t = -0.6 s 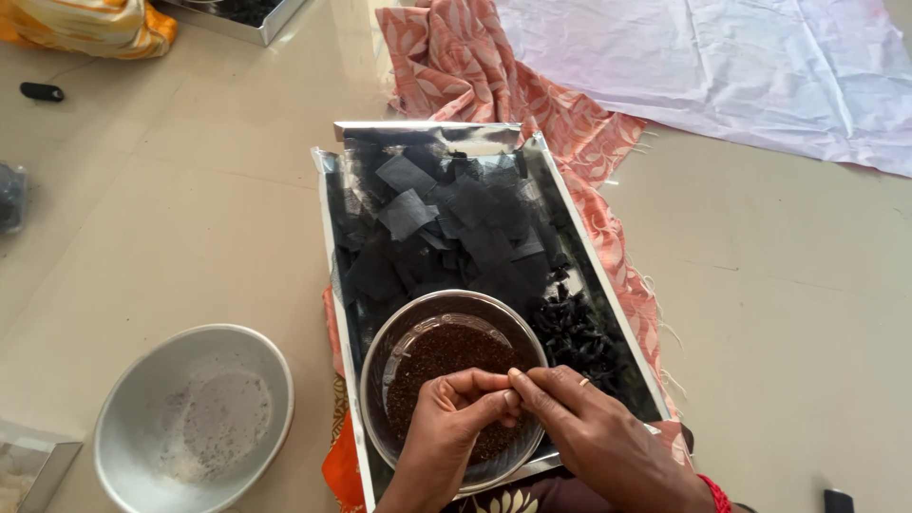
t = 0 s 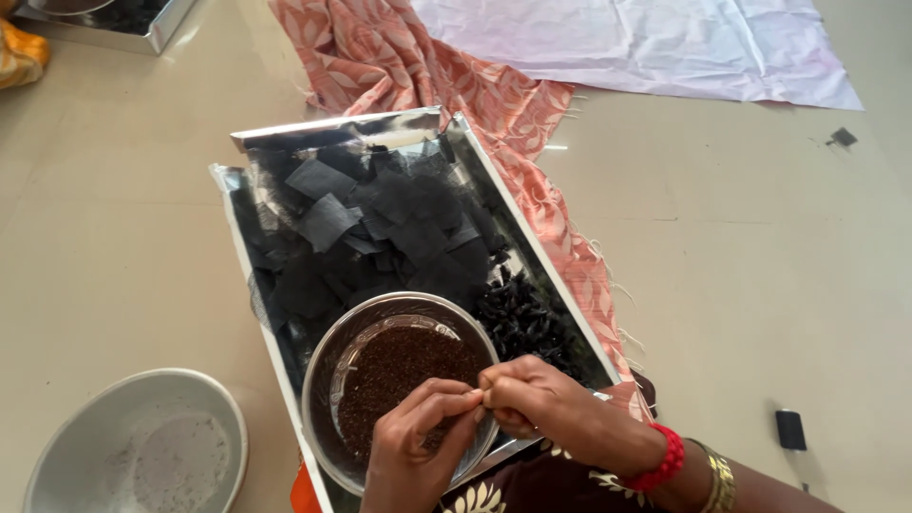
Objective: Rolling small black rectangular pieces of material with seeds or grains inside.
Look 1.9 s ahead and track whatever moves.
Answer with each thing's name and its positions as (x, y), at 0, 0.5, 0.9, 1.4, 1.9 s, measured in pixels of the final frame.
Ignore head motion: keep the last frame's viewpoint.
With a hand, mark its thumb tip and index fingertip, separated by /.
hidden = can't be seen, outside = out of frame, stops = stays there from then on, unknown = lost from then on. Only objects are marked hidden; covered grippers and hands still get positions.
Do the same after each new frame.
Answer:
small black material piece rolled with seeds: (483, 398) (451, 398) (475, 405) (453, 403) (487, 406)
left hand: (478, 413)/(477, 399) (447, 401)/(457, 398) (467, 417)/(472, 412) (449, 404)/(455, 404) (484, 421)/(483, 416)
right hand: (492, 402)/(502, 408) (486, 429)/(455, 372) (480, 410)/(495, 420) (493, 449)/(454, 385) (492, 402)/(485, 398)

